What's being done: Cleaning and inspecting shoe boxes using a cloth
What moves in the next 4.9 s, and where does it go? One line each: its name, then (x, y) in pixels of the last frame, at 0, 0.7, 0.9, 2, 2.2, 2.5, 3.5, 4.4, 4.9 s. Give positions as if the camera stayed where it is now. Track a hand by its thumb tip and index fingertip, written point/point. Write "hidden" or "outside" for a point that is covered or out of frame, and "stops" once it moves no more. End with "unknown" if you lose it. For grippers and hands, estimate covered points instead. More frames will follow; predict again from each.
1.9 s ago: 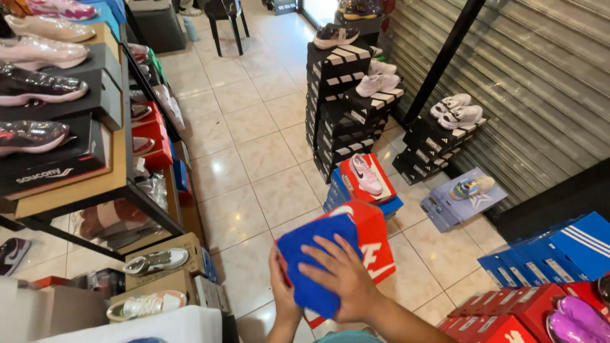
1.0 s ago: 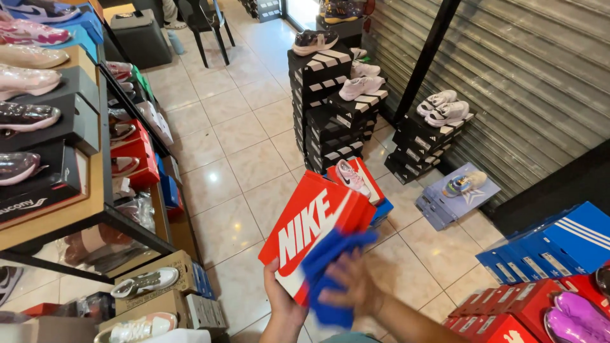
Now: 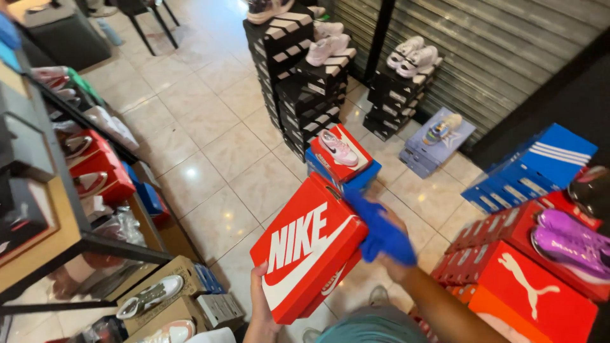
red Nike shoe box: (307, 248) (417, 178) (452, 151) (480, 84) (485, 91) (529, 87) (554, 93) (591, 137) (572, 150)
blue cloth: (381, 229) (486, 193) (496, 193) (442, 123) (522, 118) (504, 125) (563, 137) (572, 170) (558, 174)
left hand: (268, 264)/(289, 255) (384, 183)/(394, 179) (431, 164)/(421, 158) (454, 77)/(471, 87) (473, 80)/(475, 89) (508, 80)/(518, 90) (549, 82)/(542, 81) (589, 128)/(574, 127) (560, 137)/(559, 135)
right hand: (379, 225)/(378, 197) (500, 196)/(490, 181) (506, 194)/(501, 185) (420, 138)/(431, 116) (480, 129)/(516, 111) (482, 137)/(494, 120) (566, 129)/(562, 136) (583, 160)/(572, 179) (560, 167)/(562, 180)

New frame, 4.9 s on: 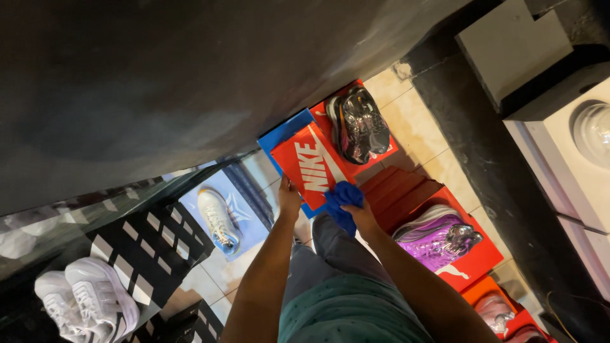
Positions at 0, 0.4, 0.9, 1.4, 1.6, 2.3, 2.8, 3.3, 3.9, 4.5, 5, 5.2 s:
blue cloth: (343, 204) (330, 208) (348, 234) (358, 301) (374, 340) outside outside outside outside outside outside outside
left hand: (292, 181)/(285, 167) (285, 180)/(279, 165) (291, 183)/(283, 177) (300, 273)/(302, 263) (345, 314)/(350, 293) outside outside outside outside outside outside outside
right hand: (338, 207)/(348, 192) (323, 208)/(334, 191) (347, 231)/(354, 219) (372, 308)/(375, 289) outside/(388, 324) outside outside outside outside outside outside outside

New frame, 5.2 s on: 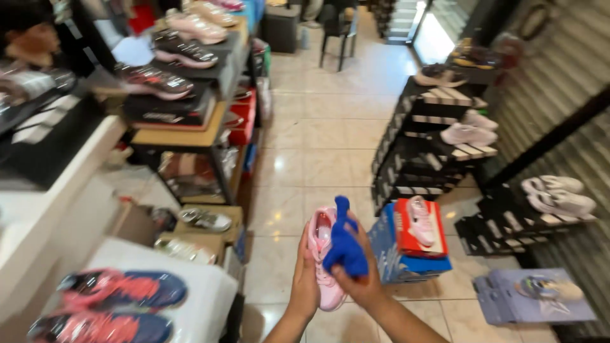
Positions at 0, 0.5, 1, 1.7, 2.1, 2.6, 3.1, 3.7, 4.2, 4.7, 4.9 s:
blue cloth: (345, 243) (400, 243) (348, 233) (377, 199) (382, 210) (370, 218) (387, 245) (397, 251) (368, 229) (372, 207) (376, 237)
small pink sneaker with bright pink swoosh: (325, 257) (392, 205) (360, 189) (361, 200) (362, 206) (367, 190) (361, 209) (360, 216) (360, 198) (353, 240) (387, 224)
left hand: (304, 252)/(305, 226) (386, 216)/(386, 199) (349, 189)/(352, 174) (364, 214)/(383, 194) (356, 206)/(367, 190) (352, 205)/(359, 183) (349, 206)/(368, 199) (352, 203)/(372, 193) (340, 181)/(361, 183) (362, 204)/(390, 223) (383, 208)/(408, 229)
right hand: (331, 268)/(342, 228) (382, 267)/(406, 234) (332, 250)/(351, 223) (349, 209)/(369, 188) (378, 217)/(408, 213) (360, 218)/(400, 217) (383, 243)/(414, 244) (391, 250)/(402, 245) (364, 231)/(378, 232) (358, 229)/(382, 207) (371, 257)/(375, 237)

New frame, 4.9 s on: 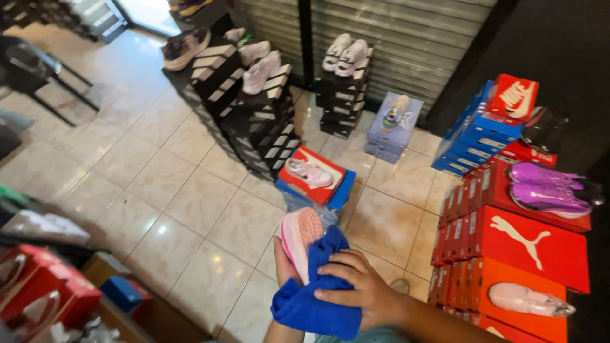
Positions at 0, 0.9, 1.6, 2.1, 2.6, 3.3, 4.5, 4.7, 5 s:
blue cloth: (316, 293) (495, 150) (493, 114) (510, 102) (500, 93) (500, 88) (500, 174) (489, 189) (469, 216)
small pink sneaker with bright pink swoosh: (302, 243) (495, 118) (494, 78) (507, 86) (500, 93) (507, 93) (522, 87) stops
left hand: (285, 238)/(319, 226) (470, 110)/(482, 122) (500, 72)/(487, 67) (519, 83)/(504, 73) (510, 92)/(493, 83) (516, 91)/(505, 80) (523, 184)/(528, 189) (495, 209)/(499, 215) (482, 237)/(478, 246)
right hand: (335, 320)/(316, 295) (481, 170)/(498, 152) (499, 111)/(497, 110) (509, 94)/(505, 100) (502, 85)/(506, 93) (501, 81)/(508, 87) (513, 171)/(505, 189) (501, 187)/(493, 203) (488, 217)/(480, 233)

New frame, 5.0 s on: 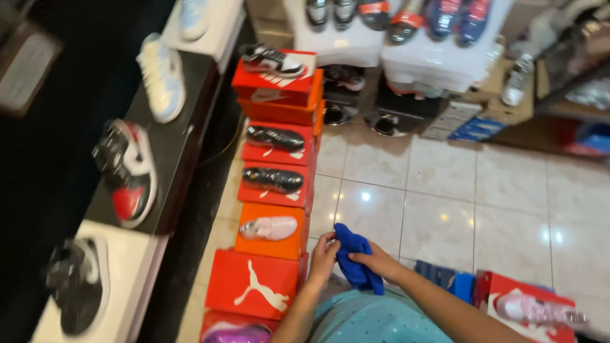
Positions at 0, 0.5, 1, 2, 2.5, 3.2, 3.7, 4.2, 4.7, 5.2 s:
blue cloth: (356, 257) (396, 223) (490, 268) (533, 316) outside outside outside outside outside outside
pale pink sneaker with black swoosh: (536, 311) (536, 311) (536, 311) (545, 293) outside outside outside outside outside outside
left hand: (338, 240)/(337, 232) (391, 201)/(392, 195) (472, 232)/(474, 229) (555, 299)/(553, 287) outside outside outside outside outside outside
right hand: (348, 254)/(345, 241) (394, 216)/(402, 207) (493, 260)/(499, 262) (557, 324)/(539, 330) outside outside outside outside outside outside

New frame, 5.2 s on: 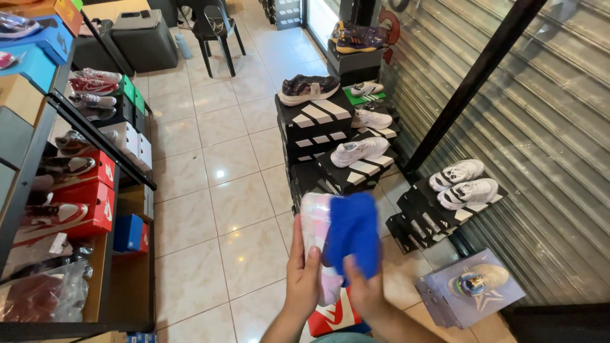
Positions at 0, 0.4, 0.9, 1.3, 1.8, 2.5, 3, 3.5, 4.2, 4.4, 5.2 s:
blue cloth: (353, 234) (355, 232) (348, 254) (353, 257) (338, 265) (378, 257) (367, 261) (369, 269) (329, 278) outside outside
pale pink sneaker with black swoosh: (319, 243) (331, 245) (319, 225) (321, 234) (320, 217) (338, 242) (346, 241) (352, 297) outside outside outside
left hand: (316, 250)/(299, 220) (343, 269)/(342, 238) (319, 257)/(301, 225) (317, 262)/(305, 227) (302, 245)/(305, 216) (312, 239)/(314, 214) (315, 253)/(331, 226) (340, 287)/(323, 264) outside/(283, 329) outside outside
right hand: (359, 256)/(352, 236) (349, 248)/(361, 220) (348, 278)/(373, 244) (360, 264)/(367, 249) (330, 287)/(364, 257) (348, 258)/(336, 247) (380, 252)/(380, 220) (382, 287)/(379, 251) (337, 303)/(332, 287) outside outside

